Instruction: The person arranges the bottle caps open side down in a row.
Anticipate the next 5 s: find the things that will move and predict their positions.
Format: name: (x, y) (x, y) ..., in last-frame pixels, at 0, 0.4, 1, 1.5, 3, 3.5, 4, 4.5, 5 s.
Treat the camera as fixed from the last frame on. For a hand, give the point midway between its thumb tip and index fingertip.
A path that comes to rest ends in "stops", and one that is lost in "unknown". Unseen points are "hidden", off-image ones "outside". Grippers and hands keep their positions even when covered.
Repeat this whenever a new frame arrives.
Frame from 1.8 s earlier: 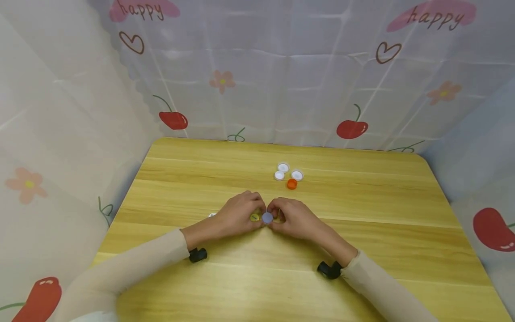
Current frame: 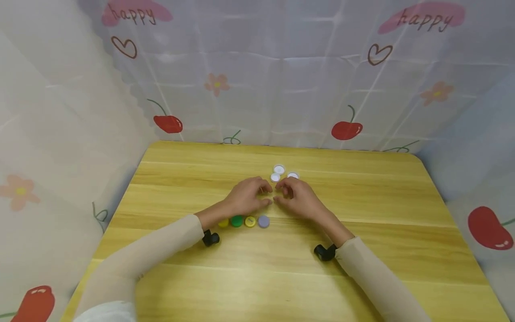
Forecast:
white bottle cap with red print: (275, 177) (275, 177) (275, 177) (275, 178) (276, 190) (277, 204) (282, 209) (282, 212) (277, 209)
left hand: (274, 198) (271, 186) (272, 178) (275, 178) (275, 193) (276, 206) (279, 207) (277, 210) (274, 209)
right hand: (278, 194) (280, 185) (282, 181) (280, 180) (282, 193) (283, 207) (288, 213) (288, 214) (286, 210)

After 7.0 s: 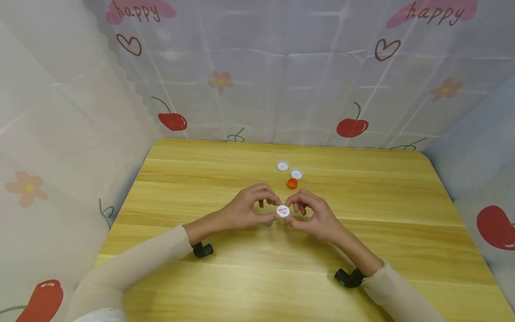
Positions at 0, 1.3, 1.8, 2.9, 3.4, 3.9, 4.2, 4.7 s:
orange bottle cap: (292, 183) (292, 183) (292, 183) (292, 183) (292, 183) (294, 184) (293, 186) (289, 194)
left hand: (282, 213) (284, 220) (284, 221) (288, 183) (289, 183) (294, 185) (293, 186) (288, 196)
right hand: (288, 215) (288, 221) (288, 221) (303, 190) (299, 187) (298, 187) (297, 188) (294, 197)

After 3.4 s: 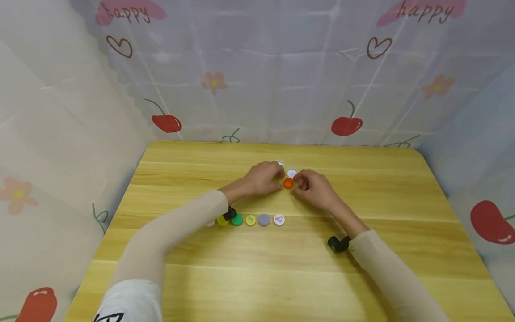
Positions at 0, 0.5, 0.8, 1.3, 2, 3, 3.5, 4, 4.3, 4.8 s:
orange bottle cap: (288, 183) (289, 184) (288, 186) (284, 194) (284, 210) (283, 212) (283, 215) (282, 218) (281, 215) (283, 213)
left hand: (285, 182) (290, 185) (289, 186) (283, 196) (283, 212) (281, 208) (280, 212) stops
right hand: (295, 186) (293, 187) (293, 188) (290, 197) (289, 213) (290, 216) (290, 218) (288, 220) (288, 216) (289, 212)

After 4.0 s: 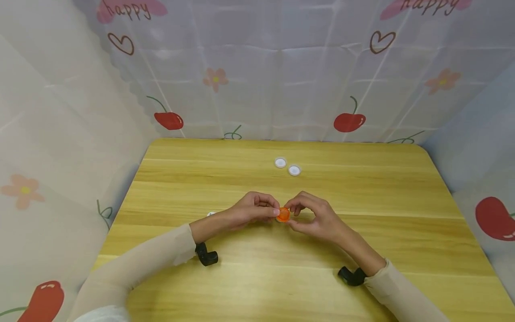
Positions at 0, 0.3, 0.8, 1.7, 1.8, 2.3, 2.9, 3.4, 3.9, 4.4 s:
orange bottle cap: (283, 215) (283, 212) (285, 210) (286, 208) (286, 209) (290, 213) (295, 213) stops
left hand: (281, 212) (279, 211) (283, 212) (285, 211) (285, 211) (290, 215) (294, 215) (294, 216) (296, 218) (291, 194)
right hand: (289, 216) (290, 213) (291, 209) (291, 212) (291, 213) (296, 216) (300, 217) (298, 218) (298, 219) (305, 199)

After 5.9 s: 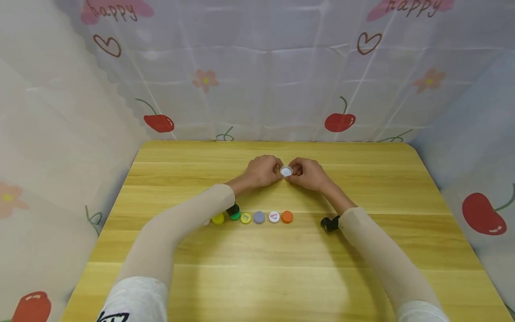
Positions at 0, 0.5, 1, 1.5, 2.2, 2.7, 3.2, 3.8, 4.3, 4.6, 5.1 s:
large translucent white bottle cap: (286, 172) (287, 174) (283, 184) (283, 199) (281, 205) (279, 208) (274, 206) (278, 205) (284, 206) (285, 208) (284, 211)
left hand: (286, 172) (286, 175) (282, 186) (281, 201) (275, 206) (273, 208) (268, 207) (272, 206) (278, 208) (279, 209) (282, 214)
right hand: (290, 174) (290, 177) (288, 187) (287, 201) (285, 209) (283, 212) (287, 206) (285, 206) (290, 208) (290, 210) (290, 215)

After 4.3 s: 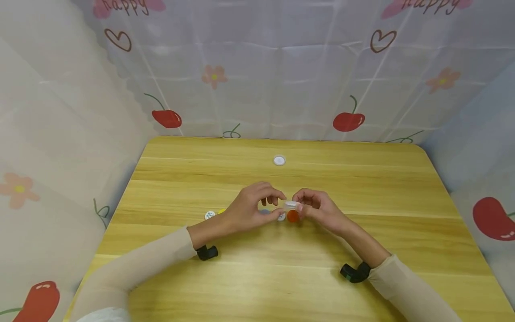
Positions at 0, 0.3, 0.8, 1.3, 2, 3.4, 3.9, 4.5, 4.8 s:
large translucent white bottle cap: (291, 205) (292, 207) (291, 210) (301, 218) (311, 217) stops
left hand: (286, 206) (286, 208) (289, 213) (300, 220) (311, 218) (296, 204) (275, 178) (276, 162) (278, 161)
right hand: (297, 207) (297, 209) (297, 214) (307, 221) (315, 219) (307, 204) (295, 183) (287, 165) (284, 163)

